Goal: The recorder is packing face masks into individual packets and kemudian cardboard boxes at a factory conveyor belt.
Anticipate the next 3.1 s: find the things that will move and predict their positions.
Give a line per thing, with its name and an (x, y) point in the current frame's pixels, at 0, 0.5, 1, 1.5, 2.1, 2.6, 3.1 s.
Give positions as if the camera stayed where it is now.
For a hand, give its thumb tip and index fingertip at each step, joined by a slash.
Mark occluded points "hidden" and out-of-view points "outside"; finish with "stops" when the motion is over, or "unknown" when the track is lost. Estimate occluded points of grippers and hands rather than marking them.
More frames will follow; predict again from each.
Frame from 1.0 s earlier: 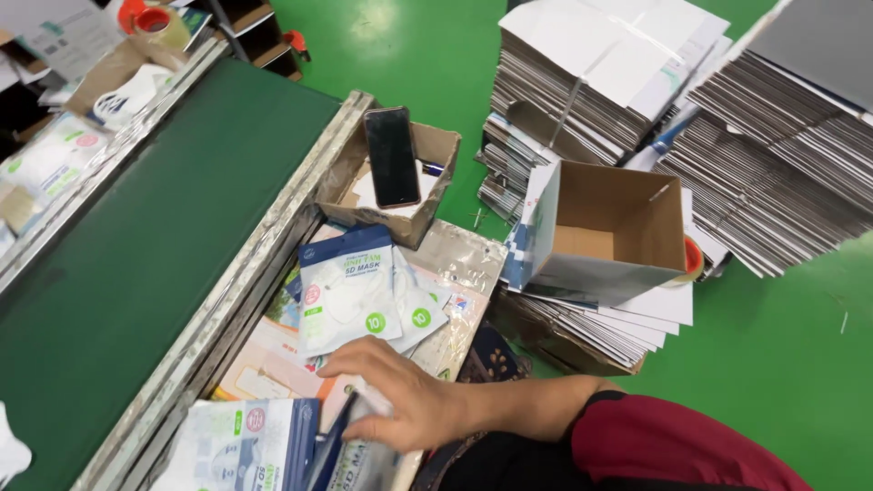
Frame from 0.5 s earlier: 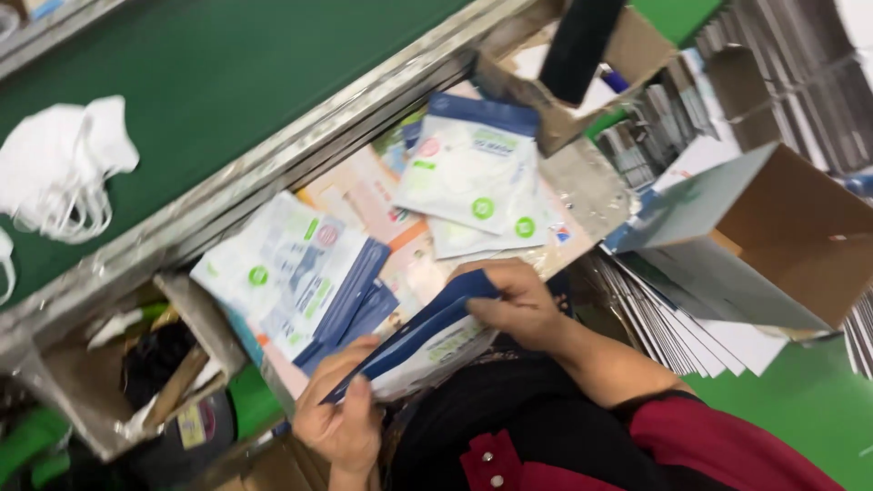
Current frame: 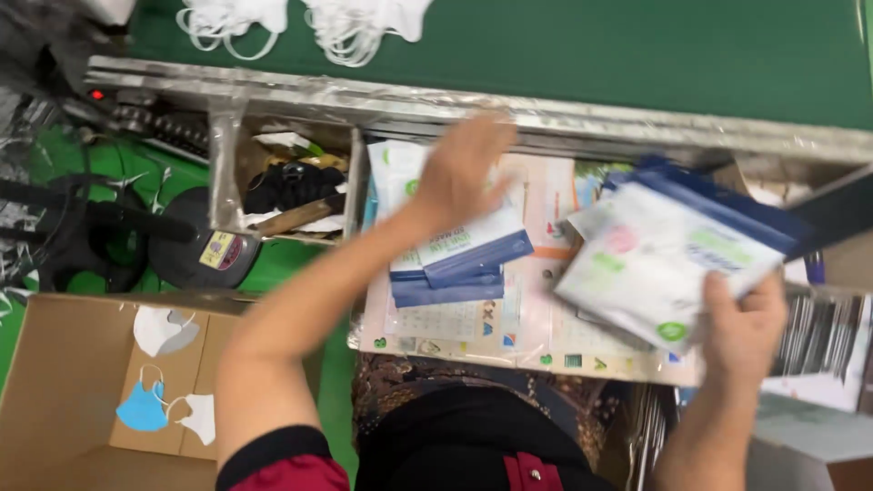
filled white and blue mask packet: (675, 256) (690, 230) stops
stack of white face masks: (366, 22) outside (566, 243) (551, 275) (496, 312) (646, 394) (574, 300)
empty white and blue mask packet: (461, 225) (461, 225) (461, 225) (461, 225) (461, 225) (461, 225) (466, 193)
left hand: (507, 175)/(508, 127) outside (539, 309)/(544, 262) (506, 314)/(517, 291) (495, 328)/(489, 293) (479, 264)/(485, 251) (474, 255)/(475, 254)
right hand: (707, 282)/(729, 263) (676, 295)/(681, 263) (582, 265)/(588, 229) (552, 313)/(583, 272) (516, 329)/(516, 294) (599, 344)/(583, 307) (602, 295)/(604, 260)

